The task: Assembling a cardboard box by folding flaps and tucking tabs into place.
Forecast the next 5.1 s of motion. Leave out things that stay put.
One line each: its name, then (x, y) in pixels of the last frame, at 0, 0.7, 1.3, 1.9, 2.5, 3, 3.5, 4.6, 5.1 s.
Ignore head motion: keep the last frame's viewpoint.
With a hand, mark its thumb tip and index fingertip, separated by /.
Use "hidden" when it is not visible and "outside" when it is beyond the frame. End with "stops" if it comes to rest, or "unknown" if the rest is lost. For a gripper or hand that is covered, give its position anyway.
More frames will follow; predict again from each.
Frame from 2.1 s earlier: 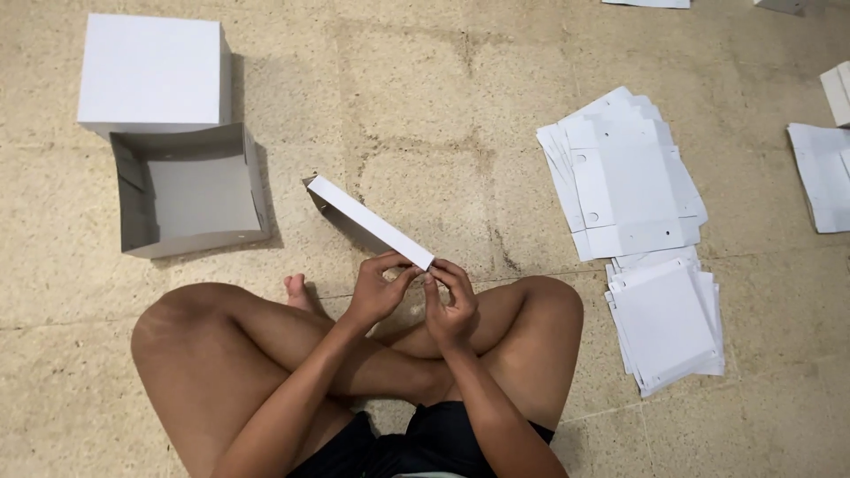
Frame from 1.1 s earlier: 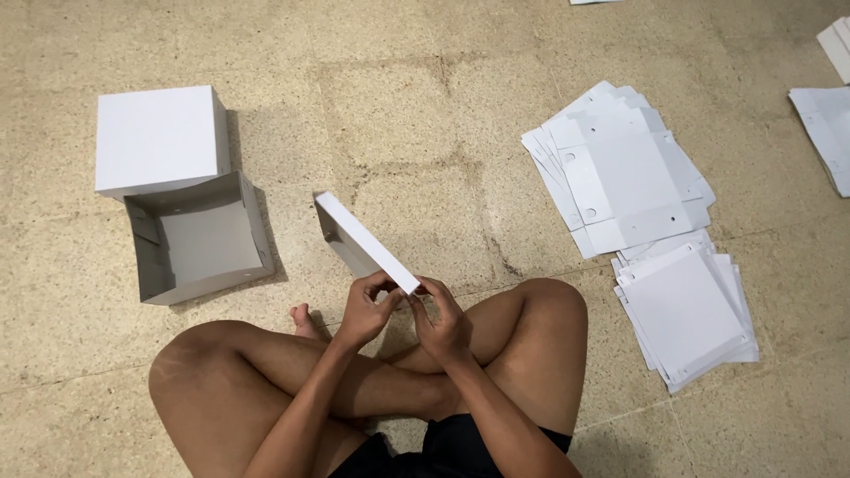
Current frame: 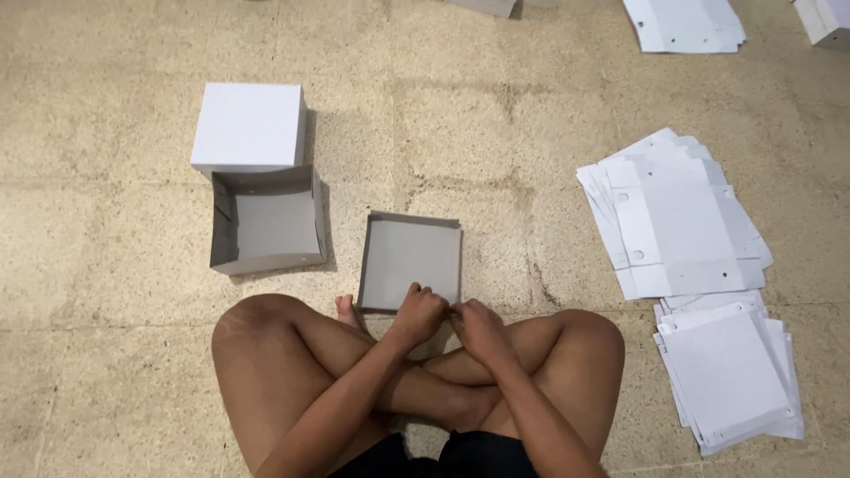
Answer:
shallow white cardboard box lid with grey inside: (412, 264) (433, 258) (423, 239) (424, 241) (422, 241) (416, 238) (423, 252) (435, 267) (445, 287)
left hand: (440, 313)/(438, 313) (378, 302)/(387, 283) (380, 290)/(384, 292) (383, 287)/(385, 284) (383, 290)/(386, 288) (385, 269)/(368, 241) (387, 270)/(371, 245) (380, 227)/(384, 208) (395, 228)/(400, 219)
right hand: (456, 320)/(455, 312) (474, 305)/(477, 305) (469, 286)/(469, 283) (465, 287)/(466, 279) (466, 287)/(468, 288) (463, 287)/(477, 261) (462, 275)/(472, 269) (493, 247)/(491, 232) (501, 238)/(488, 234)

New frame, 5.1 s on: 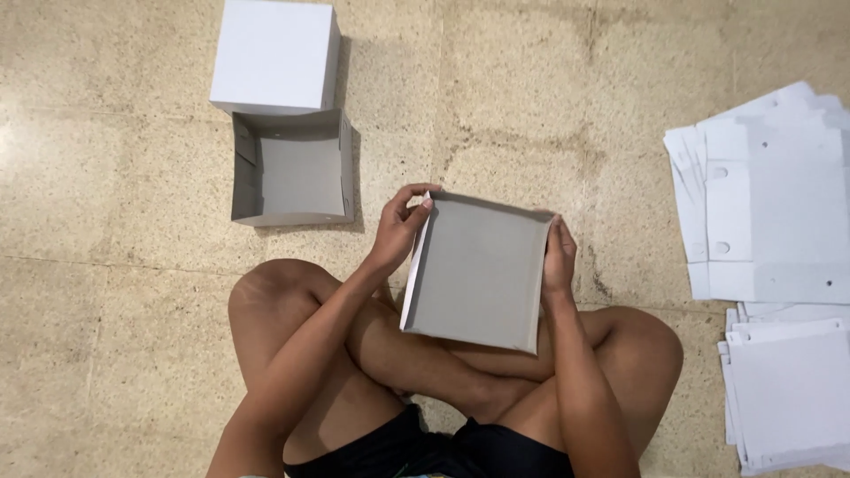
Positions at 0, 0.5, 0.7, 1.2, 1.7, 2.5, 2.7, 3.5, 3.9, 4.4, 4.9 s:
shallow white cardboard box lid with grey inside: (479, 271) (525, 257) (532, 254) (510, 229) (463, 214) (472, 216) (473, 213) (463, 212) (462, 211) (455, 217) (452, 217)
left hand: (427, 200)/(434, 188) (423, 196)/(438, 203) (430, 201)/(442, 204) (406, 188)/(415, 178) (461, 277)/(471, 256) (481, 293)/(490, 272) (480, 289)/(486, 270) (472, 282)/(474, 280) (472, 281)/(473, 279) (474, 283)/(480, 280) (476, 281)/(482, 280)
right hand: (554, 220)/(539, 210) (541, 214)/(523, 221) (548, 218)/(529, 221) (584, 221)/(562, 214) (502, 267)/(519, 251) (480, 281)/(480, 267) (489, 274)/(486, 263) (484, 274)/(483, 274) (475, 276)/(473, 277) (480, 280)/(477, 282) (483, 277)/(479, 280)

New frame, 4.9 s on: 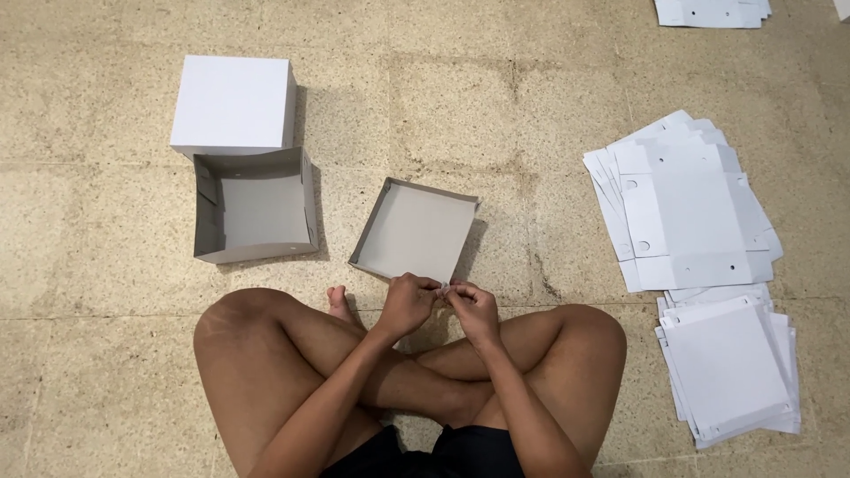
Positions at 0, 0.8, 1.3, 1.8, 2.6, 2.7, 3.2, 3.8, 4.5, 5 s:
shallow white cardboard box lid with grey inside: (414, 234) (412, 236) (411, 236) (412, 238) (398, 239) (398, 240) (394, 243) (393, 233) (428, 227) (431, 228)
left hand: (442, 289)/(447, 288) (438, 286)/(440, 288) (441, 287)/(441, 288) (443, 284)/(447, 286) (432, 284)/(436, 284) (432, 285)/(437, 282) (429, 287)/(437, 279) (429, 282)/(434, 272) (440, 287)/(438, 293) (432, 278)/(426, 281)
right hand: (447, 286)/(444, 291) (442, 294)/(446, 293) (446, 296)/(445, 293) (449, 292)/(447, 291) (444, 290)/(441, 286) (443, 291)/(441, 285) (439, 297)/(443, 286) (442, 295)/(444, 282) (448, 295)/(459, 270) (459, 296)/(484, 266)

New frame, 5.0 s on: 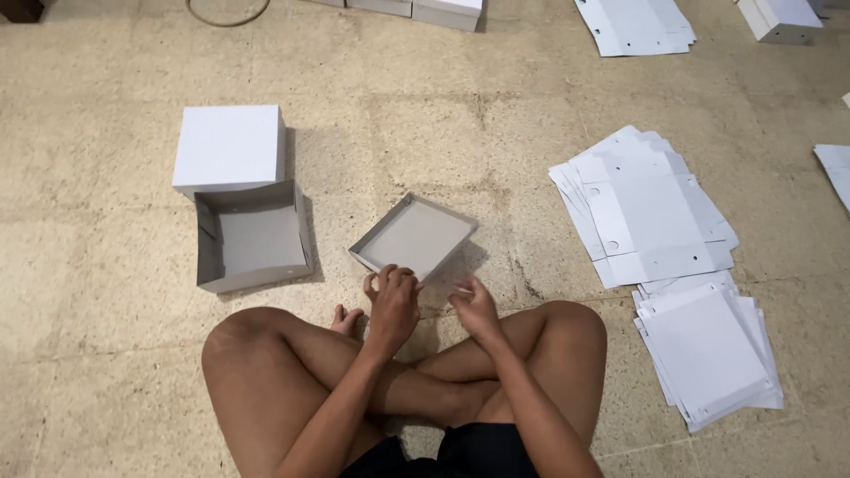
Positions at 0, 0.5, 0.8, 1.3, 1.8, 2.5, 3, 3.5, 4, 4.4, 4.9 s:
shallow white cardboard box lid with grey inside: (413, 239) (405, 230) (418, 230) (414, 233) (416, 234) (417, 233) (412, 234) (423, 234) (413, 237) (401, 239) (416, 261)
left hand: (419, 284)/(413, 287) (387, 267)/(387, 271) (397, 264)/(398, 268) (390, 264)/(368, 257) (386, 266)/(374, 256) (389, 266)/(377, 256) (382, 267)/(371, 256) (402, 266)/(381, 255) (393, 278)/(379, 270) (401, 282)/(369, 272) (439, 294)/(446, 295)
right hand: (445, 298)/(465, 271) (479, 249)/(490, 228) (482, 245)/(482, 232) (474, 249)/(472, 238) (475, 252)/(475, 240) (473, 250)/(472, 241) (471, 254)/(468, 244) (479, 252)/(477, 240) (466, 255)/(469, 243) (457, 259)/(460, 248) (444, 305)/(452, 291)

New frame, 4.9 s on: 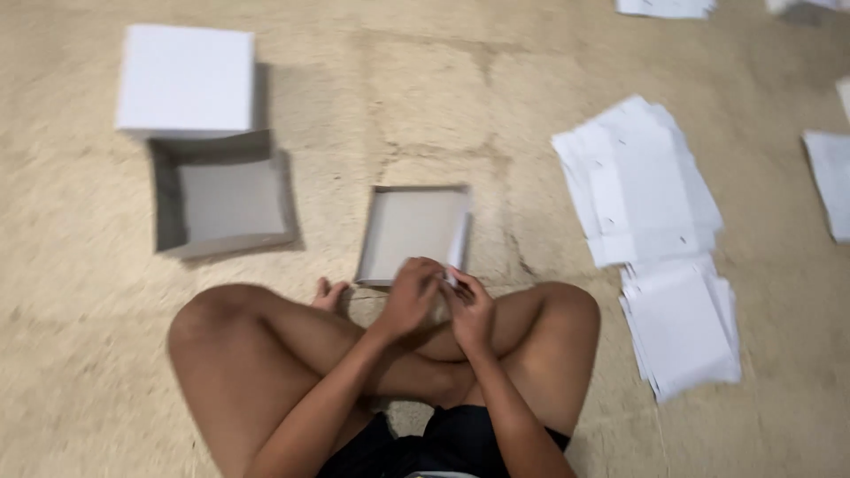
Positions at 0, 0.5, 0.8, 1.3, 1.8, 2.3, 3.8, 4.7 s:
shallow white cardboard box lid with grey inside: (416, 236) (413, 220) (407, 232) (410, 232) (390, 237) (389, 238) (384, 244) (386, 246)
right hand: (443, 285)/(453, 269) (443, 274)/(457, 254) (449, 273)/(458, 247) (455, 274)/(462, 259) (449, 273)/(450, 269) (451, 274)/(452, 272) (443, 274)/(451, 259) (443, 276)/(447, 250)

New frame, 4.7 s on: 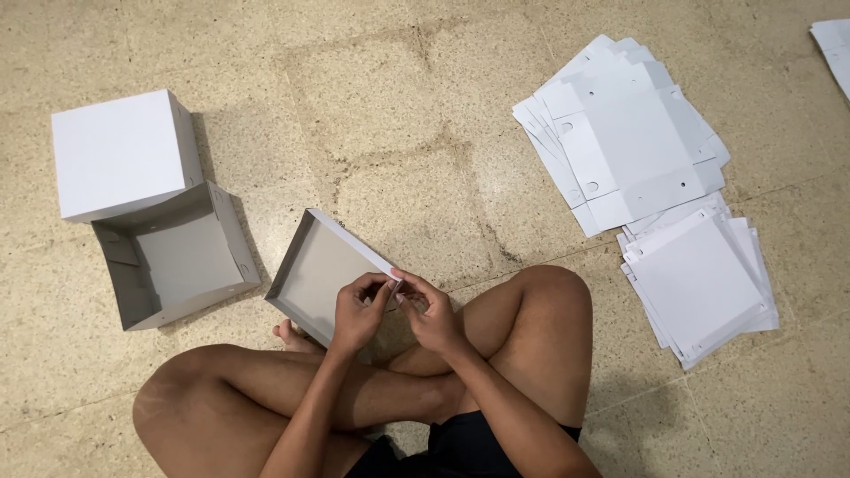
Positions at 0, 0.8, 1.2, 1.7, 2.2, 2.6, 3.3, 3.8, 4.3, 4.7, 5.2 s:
shallow white cardboard box lid with grey inside: (329, 279) (354, 253) (368, 264) (369, 261) (368, 263) (368, 265) (384, 244) (377, 212) (373, 206) stops
left hand: (394, 281)/(399, 281) (402, 292)/(407, 291) (408, 305)/(417, 305) (407, 309)/(410, 303) (396, 316)/(402, 304) (392, 320)/(403, 309) (344, 301)/(354, 279) (337, 269)/(340, 260) (332, 263)/(332, 260) (350, 265)/(345, 263) (348, 264)/(351, 262)
right hand: (396, 296)/(394, 268) (412, 299)/(404, 275) (427, 309)/(417, 282) (424, 312)/(421, 304) (424, 313)/(425, 311) (426, 314)/(425, 316) (441, 274)/(446, 276) (426, 252)/(427, 250) (416, 247)/(421, 248) stops

